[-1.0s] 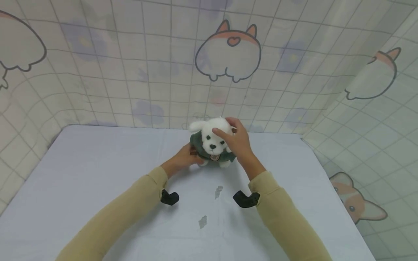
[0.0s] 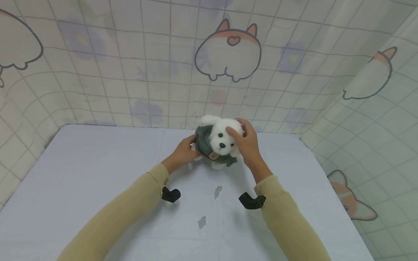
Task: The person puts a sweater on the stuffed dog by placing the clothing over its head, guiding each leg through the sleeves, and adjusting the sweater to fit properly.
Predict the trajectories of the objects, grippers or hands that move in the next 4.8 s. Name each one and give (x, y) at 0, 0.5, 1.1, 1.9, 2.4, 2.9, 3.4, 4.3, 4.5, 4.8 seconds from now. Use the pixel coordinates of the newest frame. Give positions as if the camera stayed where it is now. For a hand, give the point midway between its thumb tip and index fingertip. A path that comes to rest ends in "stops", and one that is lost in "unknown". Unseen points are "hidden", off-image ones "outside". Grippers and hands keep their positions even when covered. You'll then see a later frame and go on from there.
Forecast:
white stuffed dog: (217, 143) (218, 146) (209, 164) (209, 164) (208, 164) (206, 165) stops
green sweater with badge: (209, 150) (208, 149) (202, 160) (202, 160) (202, 161) (198, 161) (198, 162) stops
left hand: (201, 144) (198, 140) (198, 145) (192, 141) (191, 142) (191, 144) (194, 145) (202, 143) (203, 145) (199, 143)
right hand: (230, 123) (236, 132) (223, 155) (221, 141) (217, 148) (209, 148) stops

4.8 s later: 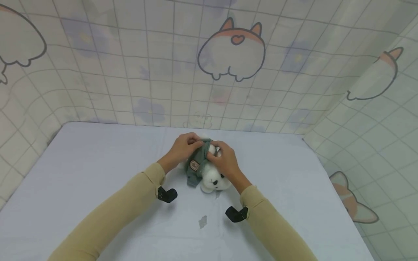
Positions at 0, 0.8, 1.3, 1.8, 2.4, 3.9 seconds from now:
left hand: (202, 143) (190, 146) (194, 145) (196, 141) (198, 144) (198, 146)

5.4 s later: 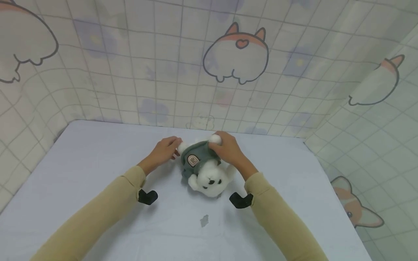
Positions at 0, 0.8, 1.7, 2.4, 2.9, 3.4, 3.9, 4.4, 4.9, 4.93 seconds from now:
green sweater with badge: (199, 157) (216, 161) (208, 165) (207, 164) (208, 164) (213, 165) stops
left hand: (183, 141) (197, 146) (196, 151) (198, 151) (201, 152) (207, 154) (210, 153) (208, 154) (210, 145) (209, 145)
right hand: (210, 142) (225, 164) (221, 160) (224, 152) (223, 158) (219, 159) (214, 156) (211, 153) (218, 153) (218, 153)

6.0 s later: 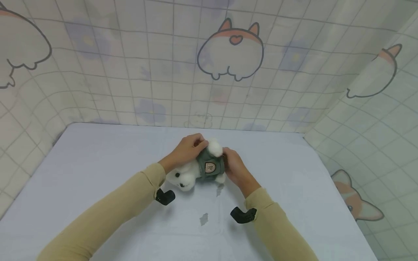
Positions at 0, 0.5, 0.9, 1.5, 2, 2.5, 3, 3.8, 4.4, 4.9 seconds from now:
white stuffed dog: (197, 167) (197, 167) (197, 166) (197, 166) (200, 156) (210, 139) stops
green sweater with badge: (210, 165) (210, 164) (209, 163) (208, 163) (212, 157) (212, 150) (212, 153) stops
left hand: (207, 144) (204, 144) (201, 148) (192, 161) (185, 144) (190, 141) (202, 151) (198, 152) (201, 153) (203, 155)
right hand: (217, 149) (211, 148) (212, 148) (205, 148) (215, 144) (226, 148) (222, 152) (222, 154) (221, 154) (215, 151)

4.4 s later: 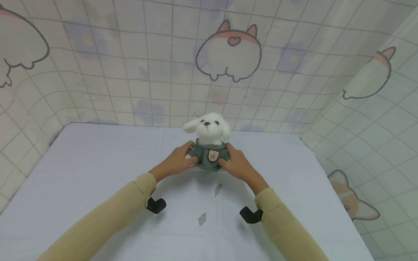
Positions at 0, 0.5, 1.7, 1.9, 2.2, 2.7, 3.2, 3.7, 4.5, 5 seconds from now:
white stuffed dog: (210, 141) (210, 142) (193, 147) (194, 149) (202, 150) (208, 147) (202, 142) (199, 141) stops
green sweater with badge: (210, 155) (210, 155) (192, 161) (194, 162) (202, 162) (206, 157) (201, 147) (198, 147) stops
left hand: (199, 153) (201, 156) (194, 148) (195, 148) (201, 148) (203, 141) (190, 142) (187, 133) (186, 157) (188, 159)
right hand: (220, 155) (213, 152) (197, 164) (206, 157) (212, 152) (214, 148) (209, 153) (203, 161) (208, 157) (207, 161)

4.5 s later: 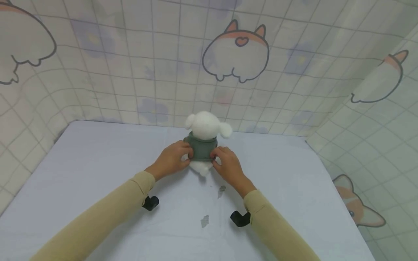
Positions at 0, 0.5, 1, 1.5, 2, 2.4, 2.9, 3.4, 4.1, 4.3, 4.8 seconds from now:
white stuffed dog: (204, 142) (203, 140) (204, 144) (204, 141) (206, 141) (214, 139) (225, 139) (229, 142) (224, 141) (215, 137) (213, 137)
green sweater with badge: (202, 149) (202, 149) (202, 153) (202, 149) (204, 150) (209, 145) (219, 145) (224, 148) (220, 145) (214, 139) (212, 151)
left hand: (190, 158) (192, 160) (193, 165) (192, 149) (196, 147) (202, 144) (207, 145) (199, 135) (207, 138) (206, 137) (203, 140)
right hand: (212, 159) (211, 162) (208, 167) (211, 153) (208, 148) (210, 145) (223, 144) (230, 148) (228, 148) (227, 141) (218, 143)

